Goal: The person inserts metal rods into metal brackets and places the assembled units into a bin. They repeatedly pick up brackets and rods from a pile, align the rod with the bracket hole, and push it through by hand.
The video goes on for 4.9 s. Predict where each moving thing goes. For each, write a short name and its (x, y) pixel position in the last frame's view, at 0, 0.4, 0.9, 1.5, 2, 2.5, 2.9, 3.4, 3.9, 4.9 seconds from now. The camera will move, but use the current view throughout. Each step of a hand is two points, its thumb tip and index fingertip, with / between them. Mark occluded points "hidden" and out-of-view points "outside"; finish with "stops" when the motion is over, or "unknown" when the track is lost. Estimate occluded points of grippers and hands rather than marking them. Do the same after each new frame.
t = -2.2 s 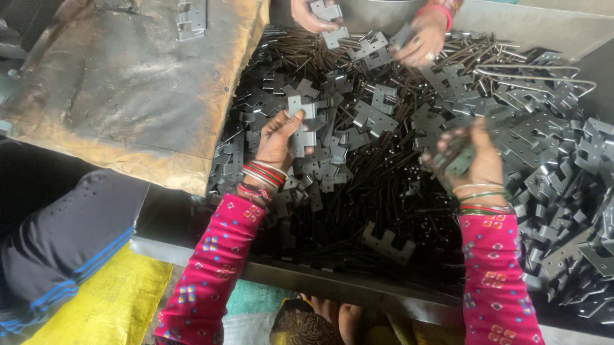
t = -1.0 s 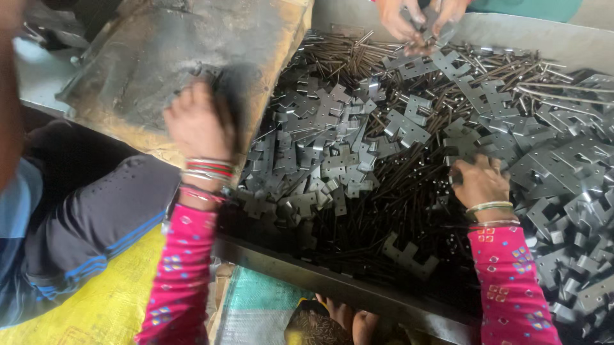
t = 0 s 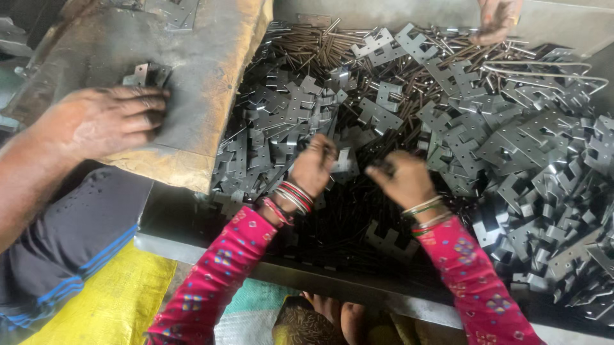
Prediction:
notched steel hinge leaf: (340, 161) (319, 143) (347, 159) (140, 61) (121, 95) stops
notched steel hinge leaf: (386, 169) (377, 162) (377, 166) (147, 61) (140, 98) stops
notched steel hinge leaf: hidden hidden hidden hidden hidden (354, 139) (349, 137) (337, 149) (346, 156) (117, 86)
notched steel hinge leaf: hidden hidden hidden (435, 149) (426, 145) (414, 159) (383, 180) (406, 153) (399, 166) (135, 86)
left hand: (334, 149)/(332, 142) (314, 144)/(301, 128) (355, 170)/(352, 154) (146, 94)/(134, 66) (325, 146)/(320, 131) (352, 173)/(354, 170) (353, 140)/(345, 134) (340, 151)/(340, 137) (349, 147)/(344, 129) (134, 69)/(122, 59)
right hand: (371, 173)/(384, 169) (371, 174)/(372, 159) (375, 160)/(363, 157) (433, 174)/(448, 160) (429, 153)/(429, 146) (401, 168)/(401, 164) (381, 194)/(383, 180) (392, 164)/(396, 157) (389, 155)/(377, 157) (435, 173)/(442, 157)

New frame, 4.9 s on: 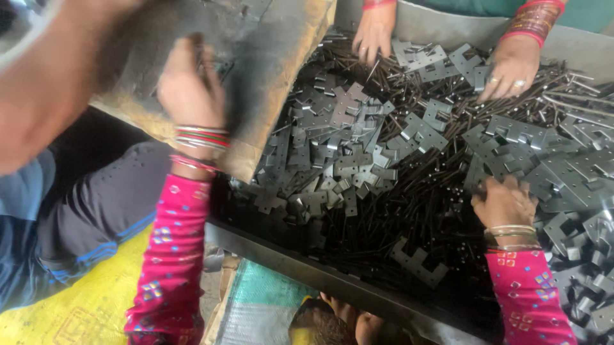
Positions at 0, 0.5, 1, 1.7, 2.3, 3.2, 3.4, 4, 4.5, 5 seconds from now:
notched steel hinge leaf: (209, 69) (227, 74) (227, 74) (227, 74) (227, 74) hidden hidden hidden hidden hidden
notched steel hinge leaf: (221, 71) (233, 77) (233, 77) (233, 77) (233, 77) hidden hidden hidden hidden hidden
notched steel hinge leaf: hidden (380, 157) (383, 164) (397, 163) (306, 81) (224, 88) stops
notched steel hinge leaf: (483, 172) (576, 173) (413, 188) (455, 185) (311, 80) (238, 92) stops
notched steel hinge leaf: hidden hidden hidden hidden hidden (400, 147) (400, 145) (397, 152) (399, 145) (350, 115)
notched steel hinge leaf: hidden hidden hidden hidden (516, 163) (551, 184) (499, 166) (436, 175) (526, 182) (360, 116)
left hand: (207, 55)/(199, 44) (375, 182)/(382, 173) (369, 148)/(382, 153) (397, 175)/(394, 154) (288, 116)/(292, 92) (389, 176)/(390, 166) (392, 174)/(391, 159) (378, 148)/(380, 134) (380, 141)/(383, 134) (332, 139)/(342, 130)
right hand: (474, 198)/(484, 182) outside/(598, 156) (417, 198)/(418, 180) (451, 171)/(437, 168) (487, 184)/(512, 174) (574, 165)/(546, 153) (473, 166)/(475, 158) (441, 193)/(437, 173) (520, 155)/(503, 164) (471, 179)/(504, 190)

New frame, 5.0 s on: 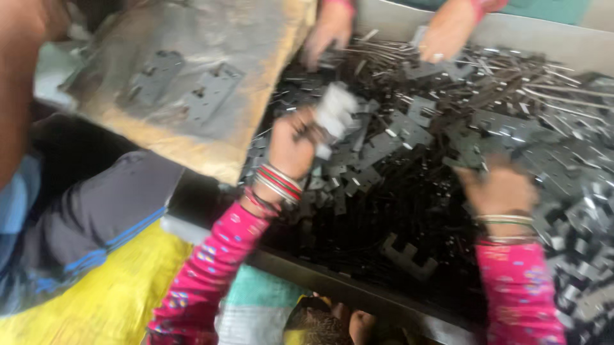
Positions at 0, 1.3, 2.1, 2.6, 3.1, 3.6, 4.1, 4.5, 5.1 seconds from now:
notched steel hinge leaf: (332, 113) (194, 65) (194, 65) (194, 65) hidden hidden hidden hidden hidden
notched steel hinge leaf: (340, 113) (206, 67) (206, 67) (206, 67) hidden hidden hidden hidden hidden
notched steel hinge leaf: hidden (373, 172) (344, 148) (359, 166) (355, 158) (379, 167) (203, 58) (176, 89) (176, 89)
notched steel hinge leaf: (470, 153) (509, 149) (491, 152) (415, 162) (486, 155) (385, 165) (211, 54) (190, 91) (190, 91)
notched steel hinge leaf: hidden hidden hidden hidden hidden hidden (484, 152) (465, 144) (437, 167)
left hand: (317, 138)/(326, 128) (368, 181)/(371, 173) (342, 132)/(340, 130) (362, 154)/(360, 146) (358, 149)/(359, 146) (378, 192)/(379, 170) (192, 87)/(191, 71) (295, 135)/(302, 126) (351, 185)/(370, 173)
right hand: (458, 173)/(491, 183) (489, 158)/(475, 153) (478, 147)/(491, 160) (413, 174)/(428, 166) (469, 155)/(476, 153) (394, 169)/(383, 161) (469, 160)/(501, 162) (478, 167)/(500, 165) (417, 172)/(418, 168)

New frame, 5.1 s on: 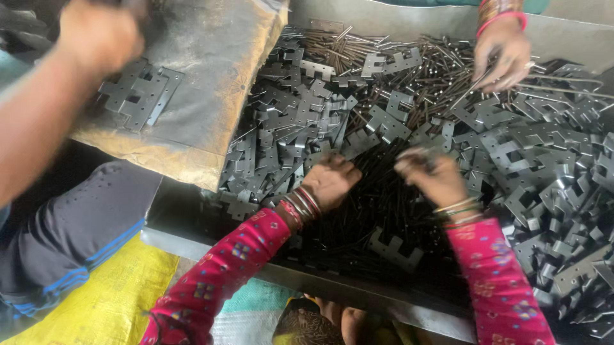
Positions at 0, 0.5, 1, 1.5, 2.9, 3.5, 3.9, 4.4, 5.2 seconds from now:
notched steel hinge leaf: (336, 155) (329, 148) (357, 163) (320, 110) (188, 79) (188, 79) hidden hidden hidden
notched steel hinge leaf: (417, 159) (360, 181) (395, 174) (327, 107) (201, 82) (201, 82) hidden hidden hidden
notched steel hinge leaf: hidden hidden hidden hidden (341, 137) (320, 138) (354, 155) (201, 80) (167, 106)
notched steel hinge leaf: hidden hidden hidden (436, 135) (364, 174) (416, 161) (364, 153) (208, 80) (182, 108)
notched steel hinge leaf: hidden hidden hidden hidden hidden hidden hidden (451, 144) (490, 143)
left hand: (335, 182)/(352, 169) (306, 142)/(306, 123) (367, 185)/(360, 156) (295, 144)/(301, 126) (335, 138)/(333, 131) (319, 134)/(324, 131) (345, 172)/(344, 150) (195, 109)/(182, 81) (356, 158)/(358, 143)
right hand: (398, 165)/(399, 161) (371, 189)/(361, 173) (388, 161)/(375, 160) (434, 165)/(441, 142) (358, 177)/(366, 171) (410, 149)/(389, 148) (377, 167)/(383, 165) (441, 150)/(449, 149) (502, 125)/(493, 128)

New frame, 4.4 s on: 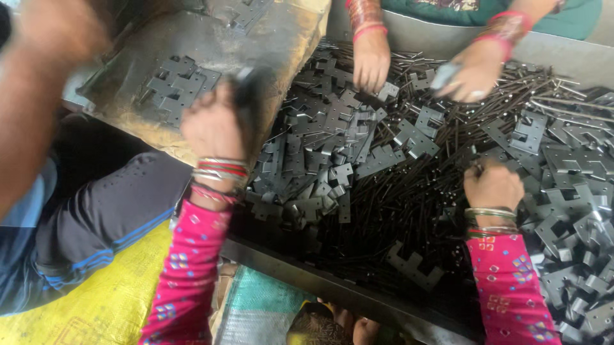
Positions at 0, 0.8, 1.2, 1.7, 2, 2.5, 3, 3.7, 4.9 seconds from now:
notched steel hinge leaf: (242, 81) (208, 103) (208, 103) (208, 103) (208, 103) hidden hidden hidden hidden
notched steel hinge leaf: (248, 81) (221, 107) (221, 107) (221, 107) (221, 107) hidden hidden hidden hidden
notched steel hinge leaf: hidden (381, 153) (385, 154) (384, 156) (388, 162) (339, 129) (204, 108) hidden hidden
notched steel hinge leaf: (483, 163) (527, 165) (434, 160) (449, 171) (395, 161) (345, 127) (215, 110) hidden hidden
notched steel hinge leaf: hidden hidden hidden hidden hidden hidden hidden (333, 128) (377, 169)
notched steel hinge leaf: hidden hidden hidden hidden hidden (498, 165) (486, 150) (419, 174) (396, 170)
left hand: (237, 108)/(229, 80) (382, 169)/(386, 154) (382, 169)/(385, 157) (387, 155)/(385, 145) (379, 171)/(379, 151) (314, 161)/(323, 146) (282, 119)/(259, 96) (341, 149)/(342, 142) (371, 185)/(370, 167)
right hand: (471, 168)/(480, 167) (541, 147)/(530, 150) (428, 164)/(440, 159) (442, 158)/(428, 156) (420, 166)/(436, 160) (488, 179)/(505, 173) (511, 156)/(511, 150) (412, 175)/(427, 170) (396, 179)/(406, 174)

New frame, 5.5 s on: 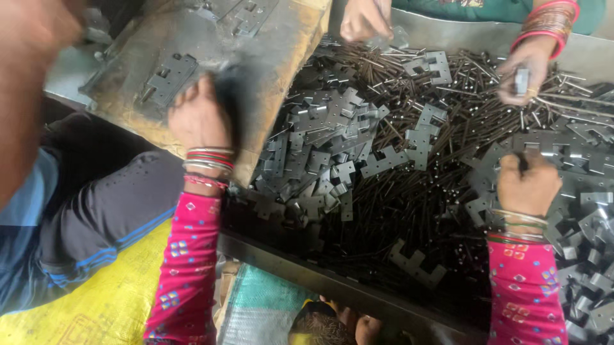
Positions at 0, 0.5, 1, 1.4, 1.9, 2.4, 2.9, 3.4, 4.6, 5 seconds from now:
notched steel hinge leaf: (223, 75) (201, 95) (201, 95) (201, 95) (201, 95) hidden hidden hidden hidden hidden
notched steel hinge leaf: (230, 73) (214, 98) (214, 98) (214, 98) (214, 98) hidden hidden hidden hidden hidden
notched steel hinge leaf: hidden (332, 130) (366, 135) (348, 131) (394, 166) (346, 118) (217, 88) (217, 88) hidden hidden
notched steel hinge leaf: (499, 161) (521, 153) (413, 176) (465, 156) (403, 166) (351, 116) (230, 91) (230, 91) hidden hidden
notched steel hinge leaf: hidden hidden hidden hidden hidden hidden hidden (354, 143) (332, 137) (382, 184)
notched steel hinge leaf: hidden hidden hidden hidden hidden (500, 170) (464, 178) (484, 190) (496, 170) (390, 185)
left hand: (213, 100)/(210, 79) (342, 159)/(340, 150) (354, 143)/(352, 136) (336, 131)/(342, 130) (388, 186)/(386, 165) (330, 146)/(333, 124) (274, 121)/(265, 107) (358, 174)/(361, 160) (324, 122)/(329, 124) (383, 201)/(383, 173)
right hand: (509, 163)/(512, 160) (575, 144)/(559, 137) (399, 182)/(417, 193) (442, 157)/(442, 160) (397, 175)/(391, 171) (489, 178)/(508, 177) (494, 153)/(499, 157) (479, 162)/(475, 160) (479, 156)/(475, 155) (395, 186)/(385, 180)

